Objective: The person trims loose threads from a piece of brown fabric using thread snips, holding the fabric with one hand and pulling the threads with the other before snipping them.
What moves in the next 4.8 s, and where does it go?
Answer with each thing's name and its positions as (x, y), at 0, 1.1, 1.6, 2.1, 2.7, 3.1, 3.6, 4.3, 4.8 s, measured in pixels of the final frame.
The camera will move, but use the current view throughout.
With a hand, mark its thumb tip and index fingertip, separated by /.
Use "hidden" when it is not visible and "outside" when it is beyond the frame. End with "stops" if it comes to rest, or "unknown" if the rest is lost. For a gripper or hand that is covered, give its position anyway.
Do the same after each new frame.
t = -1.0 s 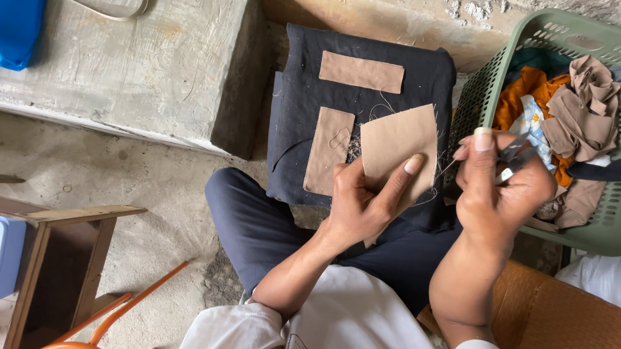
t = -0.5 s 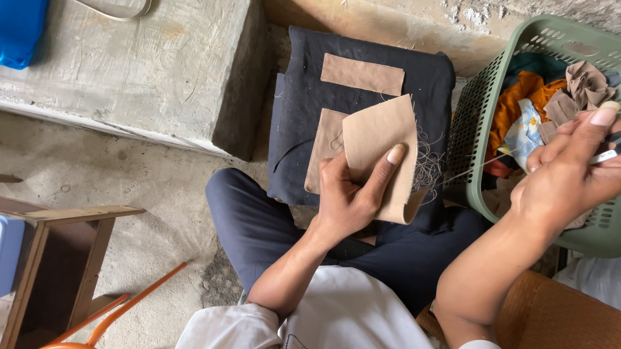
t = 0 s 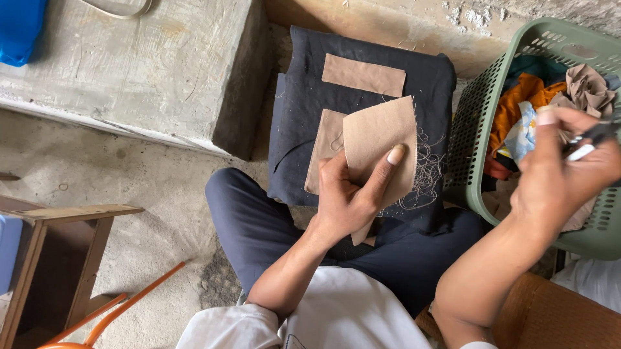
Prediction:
large brown fabric piece: (381, 155) (404, 169) (388, 162) (412, 174) (413, 176) (394, 167) (361, 157) (405, 183) (399, 179)
metal thread snips: (590, 142) (556, 145) (595, 136) (498, 153) (509, 155) (591, 140) (618, 147) (503, 153) (551, 145)
left hand: (398, 155)/(381, 172) (406, 163)/(396, 184) (390, 154)/(382, 178) (415, 170)/(409, 180) (411, 168)/(416, 158) (392, 158)/(392, 171) (362, 145)/(366, 153) (402, 173)/(401, 189) (398, 168)/(402, 181)
right hand: (548, 113)/(555, 114) (524, 122)/(506, 139) (568, 105)/(558, 120) (455, 147)/(456, 141) (472, 132)/(459, 137) (567, 106)/(538, 125) outside/(602, 106) (457, 144)/(452, 142) (512, 122)/(504, 127)

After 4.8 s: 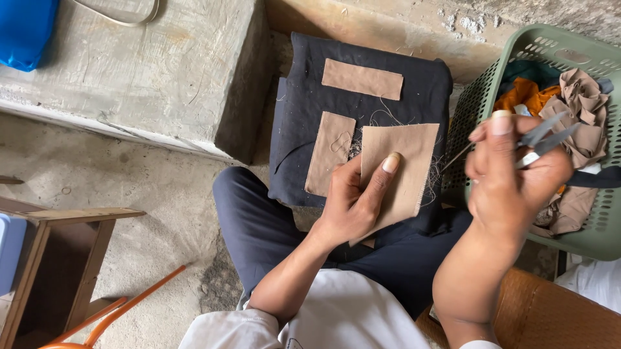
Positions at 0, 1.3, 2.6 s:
large brown fabric piece: (396, 176) (403, 183) (381, 146)
metal thread snips: (541, 142) (497, 156) (441, 196)
left hand: (394, 166)/(399, 178) (402, 172)/(400, 188) (372, 123)/(381, 155)
right hand: (503, 120)/(496, 125) (448, 145)/(450, 148) (396, 212)/(413, 222)

